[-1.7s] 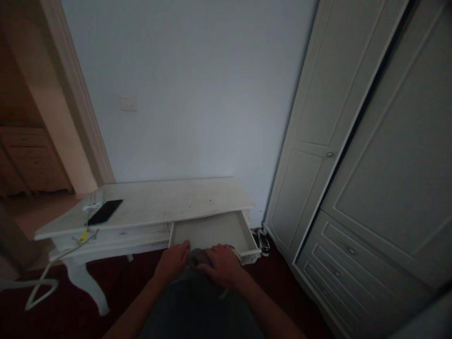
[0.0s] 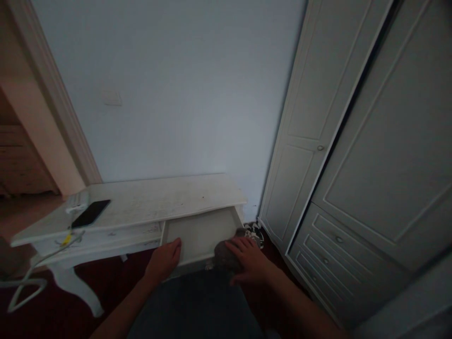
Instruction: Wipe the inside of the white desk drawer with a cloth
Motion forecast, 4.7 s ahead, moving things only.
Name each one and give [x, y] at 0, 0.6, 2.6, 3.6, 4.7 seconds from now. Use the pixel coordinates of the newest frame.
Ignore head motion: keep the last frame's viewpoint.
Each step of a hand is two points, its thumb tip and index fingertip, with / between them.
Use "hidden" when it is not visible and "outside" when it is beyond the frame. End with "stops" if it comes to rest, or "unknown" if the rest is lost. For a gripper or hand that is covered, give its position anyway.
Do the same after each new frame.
gray patterned cloth: [226, 256] [225, 253] [206, 255] [213, 256] [198, 264]
left hand: [178, 244]/[179, 248] [179, 244]/[180, 247] [179, 242]/[181, 243] [214, 266]/[212, 248] [198, 265]/[203, 254]
right hand: [230, 275]/[224, 243] [229, 265]/[229, 247] [209, 265]/[201, 250] [224, 269]/[221, 255] [215, 264]/[221, 254]

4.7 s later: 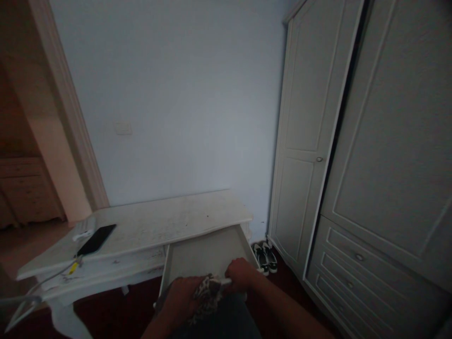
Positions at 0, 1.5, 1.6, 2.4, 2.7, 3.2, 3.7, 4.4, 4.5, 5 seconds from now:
gray patterned cloth: [206, 297] [204, 302] [215, 294] [207, 298] [206, 299] [208, 293] [203, 297] [209, 297] [205, 296] [198, 295]
left hand: [206, 298]/[211, 284] [211, 294]/[211, 282] [218, 285]/[217, 277] [217, 299]/[208, 284] [213, 302]/[213, 279] [208, 291]/[206, 290] [194, 308]/[202, 286] [206, 302]/[212, 287] [195, 299]/[205, 286] [197, 312]/[197, 285]

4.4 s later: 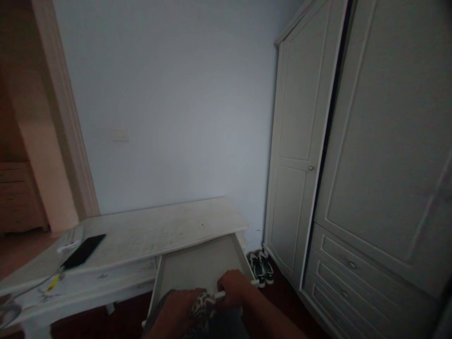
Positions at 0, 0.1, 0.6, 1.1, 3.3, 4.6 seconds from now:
gray patterned cloth: [202, 310] [197, 309] [190, 309] [174, 303] hidden [171, 325]
left hand: [199, 316]/[205, 299] [188, 313]/[199, 298] [189, 327]/[190, 298] [161, 313]/[175, 292] unknown

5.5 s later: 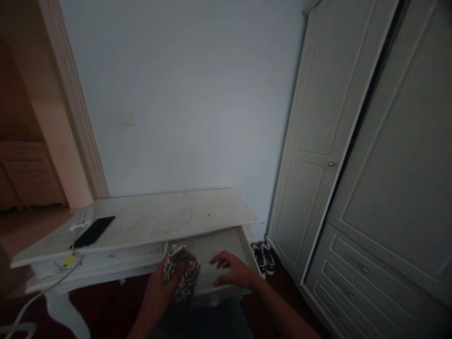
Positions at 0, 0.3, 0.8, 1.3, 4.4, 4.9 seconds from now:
gray patterned cloth: [182, 270] [213, 256] [212, 250] [182, 264] [185, 268] [216, 260]
left hand: [183, 261]/[181, 255] [195, 253]/[193, 240] [176, 296]/[184, 293] [188, 298]/[181, 287] [185, 293]/[181, 266] unknown
right hand: [211, 290]/[209, 264] [208, 261]/[209, 241] [214, 250]/[212, 237] [176, 273]/[173, 253] [175, 283]/[175, 272] [222, 266]/[219, 259]

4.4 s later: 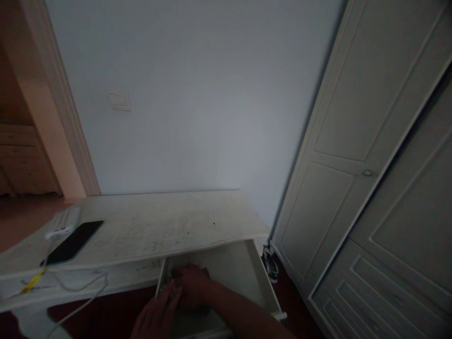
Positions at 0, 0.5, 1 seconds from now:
gray patterned cloth: [185, 287] [222, 280] [196, 266]
right hand: [172, 308]/[172, 292] [229, 289]/[225, 278] [191, 273]/[191, 256]

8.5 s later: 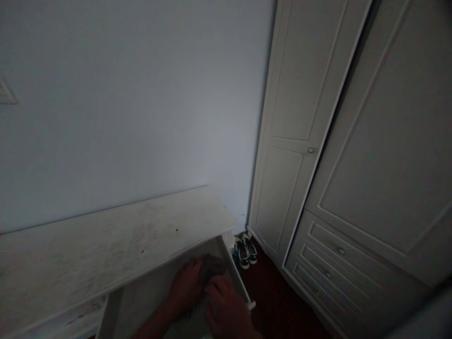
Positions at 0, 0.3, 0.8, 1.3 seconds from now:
gray patterned cloth: hidden [211, 251] [194, 282] [171, 326]
right hand: [210, 306]/[204, 294] [205, 316]/[203, 303] [210, 315]/[207, 310] [208, 311]/[207, 307]

